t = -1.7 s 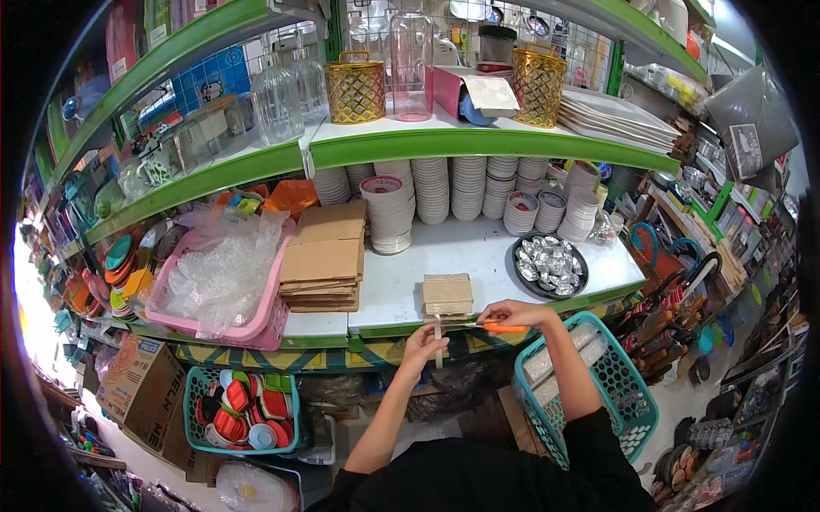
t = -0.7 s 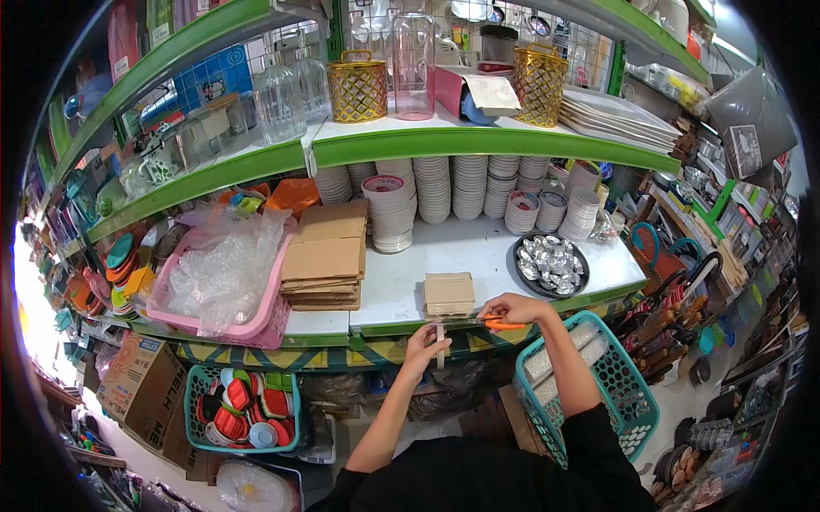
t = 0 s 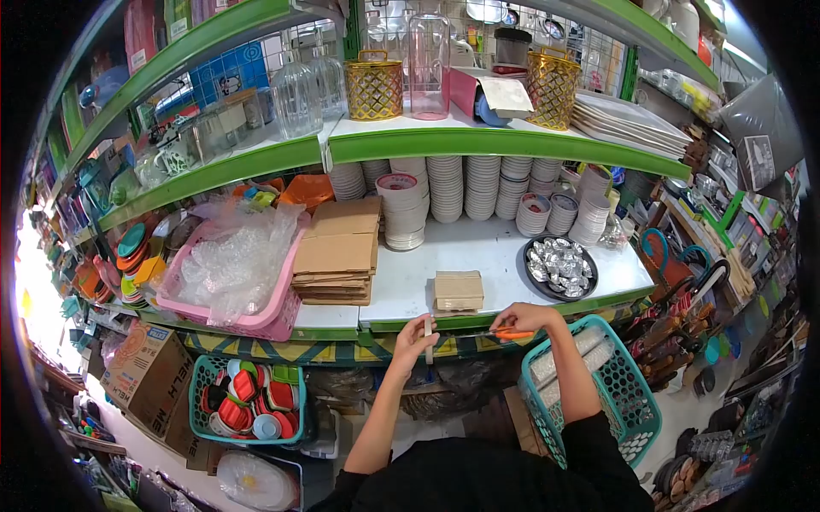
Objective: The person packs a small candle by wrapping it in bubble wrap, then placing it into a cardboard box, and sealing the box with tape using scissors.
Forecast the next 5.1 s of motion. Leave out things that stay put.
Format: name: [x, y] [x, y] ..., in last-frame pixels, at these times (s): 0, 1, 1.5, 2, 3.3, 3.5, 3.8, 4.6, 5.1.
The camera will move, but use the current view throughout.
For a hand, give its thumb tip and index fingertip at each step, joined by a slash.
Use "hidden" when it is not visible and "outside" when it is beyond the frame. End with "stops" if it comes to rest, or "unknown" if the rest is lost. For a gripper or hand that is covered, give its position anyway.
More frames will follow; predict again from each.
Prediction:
roll of clear tape: [428, 340] [407, 293] [402, 293] [395, 293] stops
orange-handled scissors: [504, 334] [498, 289] [495, 281] [511, 284] stops
left hand: [436, 335]/[429, 315] [422, 299]/[411, 273] [422, 291]/[418, 284] [436, 310]/[434, 287] [432, 283]/[429, 274] [435, 285]/[431, 274] [438, 284]/[430, 273] [439, 287]/[437, 277] [439, 288]/[438, 273]
right hand: [507, 336]/[493, 329] [496, 298]/[502, 290] [489, 299]/[497, 290] [485, 304]/[490, 292] [473, 279]/[478, 278] [476, 275]/[475, 276] [474, 277]/[474, 277] [469, 282]/[465, 274] [455, 278]/[467, 274]

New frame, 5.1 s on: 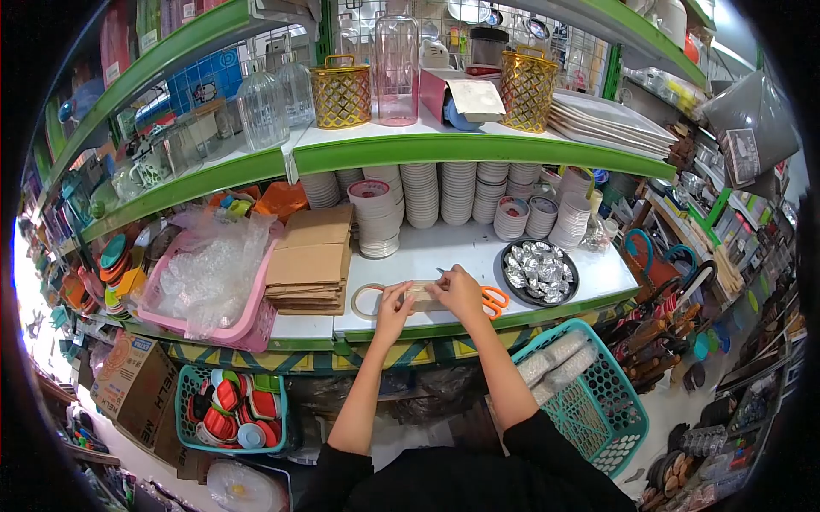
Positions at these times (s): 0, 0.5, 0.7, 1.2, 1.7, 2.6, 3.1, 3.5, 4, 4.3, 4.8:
right hand: [429, 287]/[441, 283] [419, 290]/[441, 282] [417, 291]/[440, 283] [416, 291]/[440, 284] [415, 293]/[440, 283] [411, 292]/[441, 278] [435, 275]/[444, 277] [447, 288]/[457, 283] [449, 288]/[455, 289] [444, 295]/[454, 286] [449, 306]/[449, 295]

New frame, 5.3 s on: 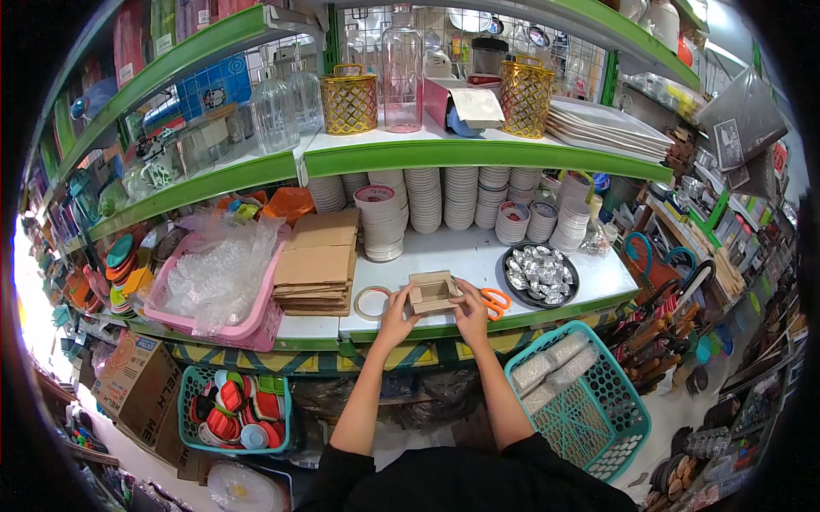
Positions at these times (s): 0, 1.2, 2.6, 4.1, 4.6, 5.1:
small cardboard box: [433, 292] [431, 295] [434, 295] [469, 285] stops
left hand: [418, 317]/[413, 284] [403, 290]/[403, 284] [431, 312]/[414, 285] [465, 299]/[445, 276] stops
right hand: [455, 306]/[454, 301] [454, 310]/[455, 302] [518, 304]/[525, 296] [546, 296]/[551, 291] [501, 282]/[500, 278] [502, 283]/[502, 279]

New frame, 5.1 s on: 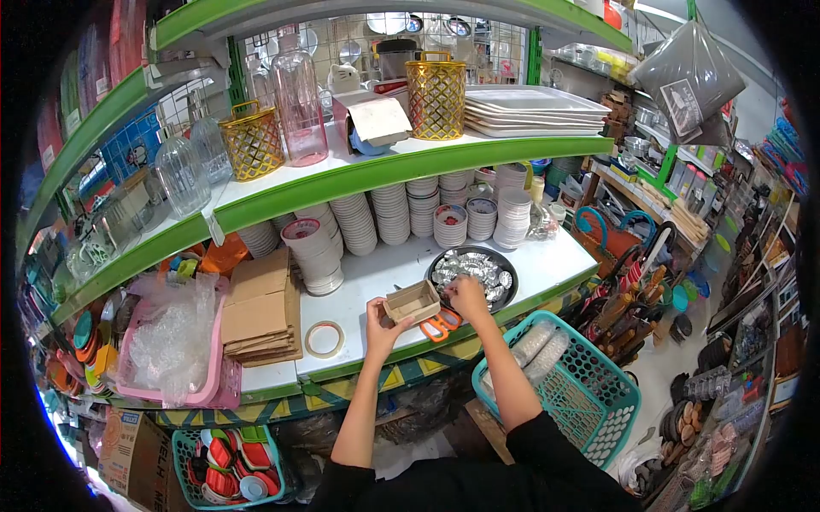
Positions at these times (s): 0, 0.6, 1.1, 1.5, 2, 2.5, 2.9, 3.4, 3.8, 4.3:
small silver candle piece: [448, 289] [456, 277] [402, 303] [405, 314] stops
right hand: [449, 292]/[449, 288] [452, 277]/[455, 273] [410, 307]/[407, 300] [409, 311]/[406, 309] [435, 290]/[431, 280] [461, 304]/[457, 293] [466, 301]/[462, 295] [458, 303]/[460, 300] [465, 295]/[466, 290] [468, 299]/[467, 292]

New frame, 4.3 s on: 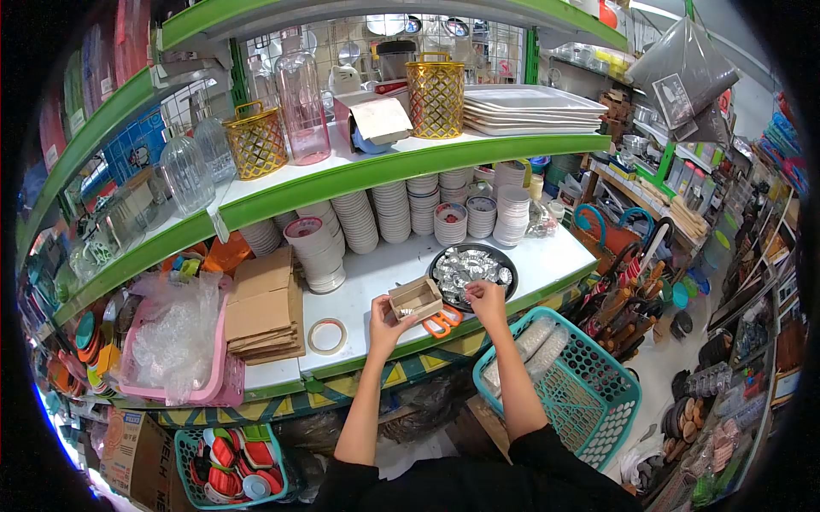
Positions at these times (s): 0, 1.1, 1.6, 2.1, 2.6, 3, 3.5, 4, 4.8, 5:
small silver candle piece: [470, 293] [474, 289] [472, 292] [471, 295] [472, 274] [415, 303] [413, 306] [413, 307] hidden hidden
small silver candle piece: hidden hidden hidden hidden hidden hidden hidden [471, 288] [421, 297] [414, 306]
right hand: [469, 295]/[467, 288] [475, 292]/[474, 284] [466, 297]/[474, 291] [469, 296]/[477, 294] [472, 271]/[474, 272] [420, 305]/[420, 302] [439, 286]/[438, 280] [470, 296]/[471, 290] [427, 295]/[425, 290] [419, 302]/[418, 297]

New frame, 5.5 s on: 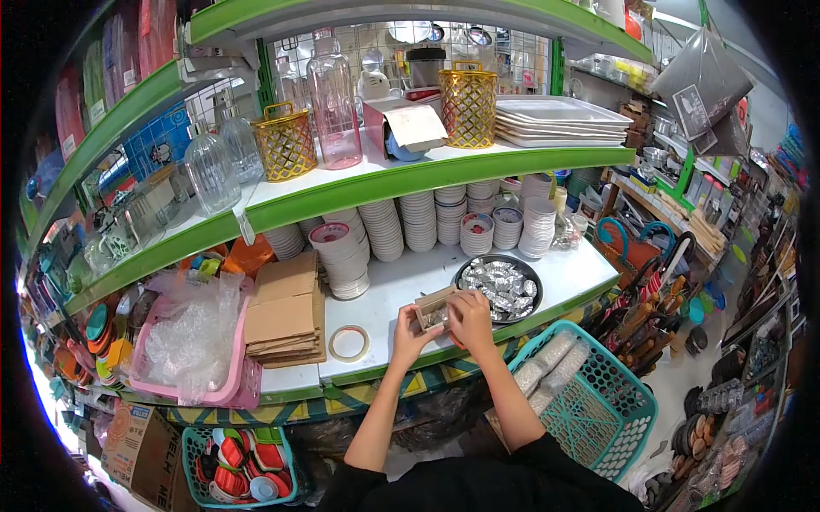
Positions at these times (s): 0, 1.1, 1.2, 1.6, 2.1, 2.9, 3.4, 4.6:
small silver candle piece: hidden [491, 287] [492, 289] [499, 285] [445, 311] [447, 309] [448, 308] hidden
small silver candle piece: hidden hidden hidden hidden hidden [498, 292] [492, 300] [445, 307]
right hand: [450, 308]/[449, 302] [493, 292]/[493, 284] [496, 294]/[495, 285] [499, 282]/[498, 276] [452, 309]/[446, 306] [493, 293]/[493, 288] [487, 305]/[491, 298] [455, 304]/[459, 292]

